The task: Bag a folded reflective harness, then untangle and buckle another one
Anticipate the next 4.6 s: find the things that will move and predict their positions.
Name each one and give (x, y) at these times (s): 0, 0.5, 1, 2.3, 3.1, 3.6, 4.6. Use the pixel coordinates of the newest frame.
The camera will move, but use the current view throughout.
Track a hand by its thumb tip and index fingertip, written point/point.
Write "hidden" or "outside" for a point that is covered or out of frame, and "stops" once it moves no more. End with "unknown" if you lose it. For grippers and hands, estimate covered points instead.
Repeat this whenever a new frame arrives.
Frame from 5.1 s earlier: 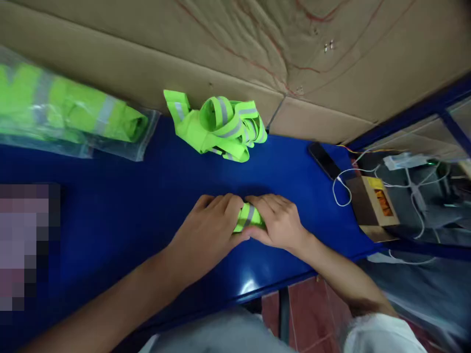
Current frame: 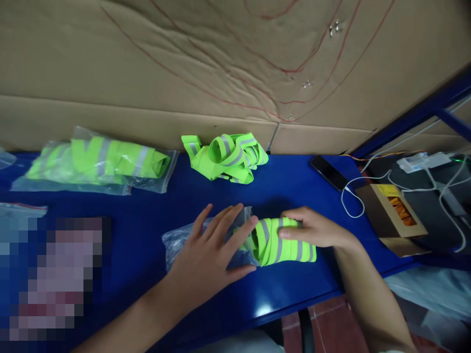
folded neon reflective harness: (283, 242) (276, 249) (258, 254) (217, 261) (216, 263) (224, 308) (230, 293)
clear zip bag: (210, 243) (222, 251) (213, 252) (219, 261) (220, 263) (226, 305) (229, 288)
left hand: (252, 259)/(256, 221) (256, 273)/(269, 238) (250, 263)/(262, 227) (253, 272)/(263, 246) (252, 271)/(266, 242) unknown
right hand: (277, 236)/(295, 235) (268, 245)/(287, 242) (261, 249)/(259, 237) (266, 265)/(258, 265) (254, 259)/(256, 256) (259, 283)/(249, 233) (254, 249)/(258, 250)

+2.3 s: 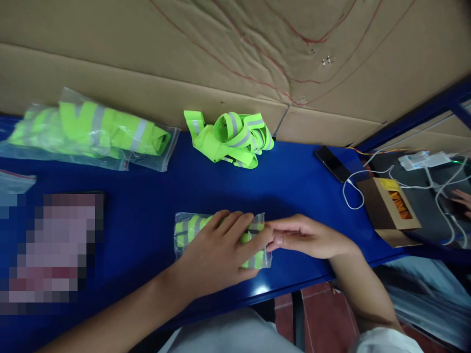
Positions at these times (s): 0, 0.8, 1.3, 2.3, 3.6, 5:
folded neon reflective harness: (221, 240) (220, 241) (231, 283) (234, 271) (233, 273) (241, 268)
clear zip bag: (222, 240) (225, 242) (232, 281) (233, 266) (233, 269) (240, 266)
right hand: (271, 246)/(262, 246) (259, 240)/(261, 238) (265, 262)/(256, 215) (258, 232)/(262, 233) (268, 228)/(271, 228) (265, 225)/(266, 224)

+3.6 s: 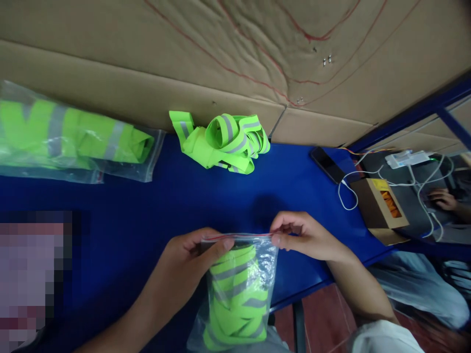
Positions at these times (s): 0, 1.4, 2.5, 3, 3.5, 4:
folded neon reflective harness: (235, 297) (245, 290) (252, 298) (252, 301) (252, 302) (248, 307)
clear zip bag: (235, 292) (243, 288) (251, 295) (251, 298) (251, 300) (247, 304)
left hand: (237, 239)/(231, 248) (238, 240)/(239, 234) (243, 251)/(248, 245) (243, 250)/(251, 242) (240, 248)/(252, 241) (244, 254)/(246, 262)
right hand: (270, 242)/(272, 240) (267, 238)/(267, 236) (260, 249)/(262, 246) (258, 251)/(257, 246) (259, 253)/(260, 247) (255, 260)/(257, 255)

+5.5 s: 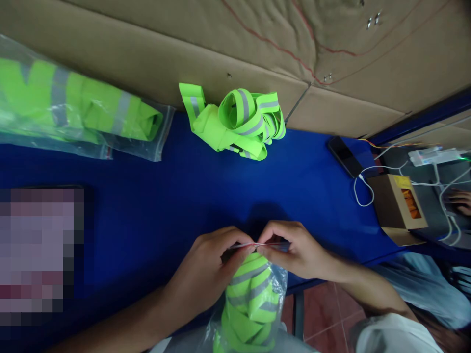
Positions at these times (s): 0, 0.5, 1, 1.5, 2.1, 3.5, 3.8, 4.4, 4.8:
folded neon reflective harness: (249, 301) (251, 295) (252, 297) (251, 301) (251, 298) (254, 253) (225, 231) outside outside
clear zip bag: (248, 299) (250, 293) (251, 295) (250, 299) (250, 296) (254, 249) (229, 226) outside outside
left hand: (251, 245)/(254, 253) (248, 239)/(253, 240) (249, 239)/(253, 247) (250, 241)/(254, 249) (252, 240)/(253, 252) (245, 229)/(231, 192) (217, 204)/(206, 167) outside outside
right hand: (259, 250)/(260, 251) (264, 245)/(265, 244) (263, 243)/(263, 244) (263, 246)/(261, 247) (257, 247)/(258, 245) (295, 199)/(284, 201) (279, 219)/(265, 206) (277, 227)/(264, 222) (272, 231)/(260, 229)

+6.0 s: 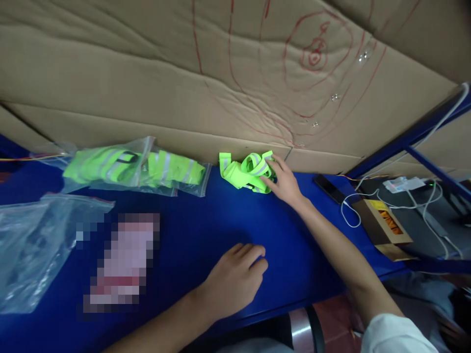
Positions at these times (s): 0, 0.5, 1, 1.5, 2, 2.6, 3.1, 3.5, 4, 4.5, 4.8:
folded neon reflective harness: (105, 167) (105, 167) (105, 167) (105, 167) (105, 167) (105, 167) (105, 167) (105, 167) (105, 167) (109, 179) (107, 180)
clear zip bag: (108, 165) (108, 165) (108, 165) (108, 165) (108, 165) (108, 165) (108, 165) (108, 165) (108, 165) (112, 178) (108, 179)
tangled neon reflective harness: (259, 171) (288, 195) (264, 239) (248, 232) (267, 253) (273, 250) (270, 245) (251, 243) (257, 241) stops
left hand: (256, 266)/(264, 271) (259, 243)/(256, 225) (269, 261)/(257, 226) (248, 224)/(250, 214) (266, 255)/(259, 249) (254, 242)/(242, 235) (267, 255)/(268, 246) (240, 216)/(249, 223) (171, 207)/(172, 203) (125, 187)/(105, 162) (128, 185)/(99, 162)
right hand: (265, 176)/(267, 163) (298, 184)/(288, 183) (271, 226)/(266, 208) (266, 259)/(261, 223) (277, 243)/(277, 245) (284, 219)/(282, 212) (277, 225)/(278, 209) (270, 254)/(264, 233) (270, 246)/(260, 224) stops

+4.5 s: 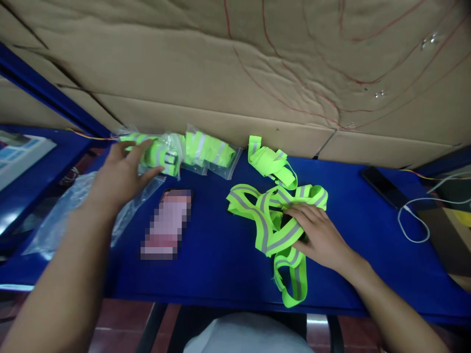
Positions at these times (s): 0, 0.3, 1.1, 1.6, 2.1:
tangled neon reflective harness: (278, 227) (277, 228) (278, 239) (275, 247) (276, 242)
left hand: (164, 163)/(149, 140) (166, 161)/(145, 140) (273, 233)/(280, 225) (269, 257)/(287, 242) (277, 247)/(283, 237)
right hand: (292, 237)/(283, 213) (292, 236)/(283, 213) (296, 258)/(286, 242) (297, 243)/(293, 223) (298, 232)/(292, 221)

